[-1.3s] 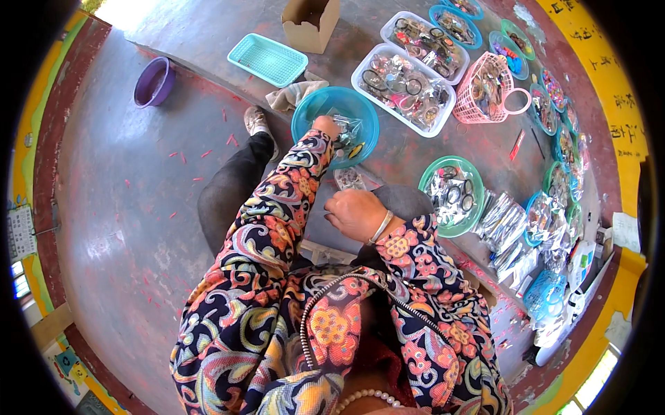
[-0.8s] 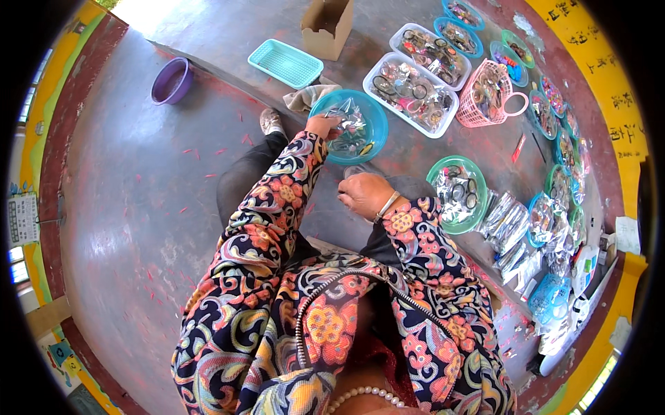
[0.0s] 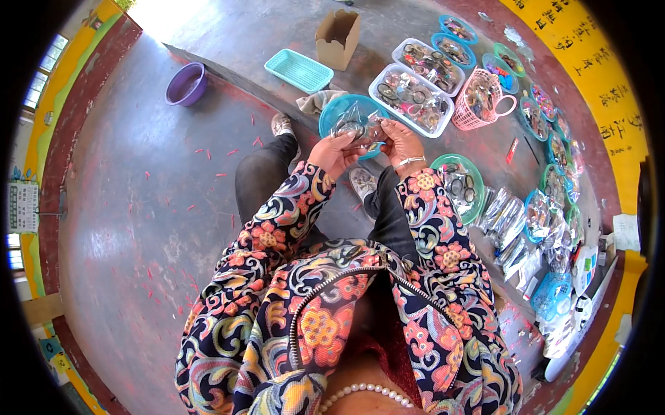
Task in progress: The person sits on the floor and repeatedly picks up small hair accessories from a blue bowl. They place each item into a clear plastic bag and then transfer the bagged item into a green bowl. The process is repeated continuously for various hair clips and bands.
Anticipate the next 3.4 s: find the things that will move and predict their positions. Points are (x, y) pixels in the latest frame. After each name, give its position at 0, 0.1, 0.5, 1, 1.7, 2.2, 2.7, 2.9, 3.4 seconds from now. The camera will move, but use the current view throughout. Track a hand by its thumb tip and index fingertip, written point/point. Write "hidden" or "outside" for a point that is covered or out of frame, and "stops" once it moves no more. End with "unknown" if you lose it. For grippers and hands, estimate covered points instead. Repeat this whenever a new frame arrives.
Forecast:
black hair tie in clear packet: (349, 129) (341, 130) (315, 132) (325, 156) (337, 177) stops
clear plastic bag with small hair accessory: (372, 131) (368, 134) (371, 137) (371, 139) (361, 161) stops
left hand: (349, 132)/(358, 133) (338, 132)/(347, 131) (314, 138)/(318, 126) (311, 146)/(321, 146) (352, 152)/(354, 151) (345, 144)/(348, 146) (347, 150)/(351, 153) stops
right hand: (386, 121)/(381, 121) (390, 122)/(386, 122) (392, 127)/(384, 124) (389, 132)/(381, 128) (369, 146)/(366, 145) stops

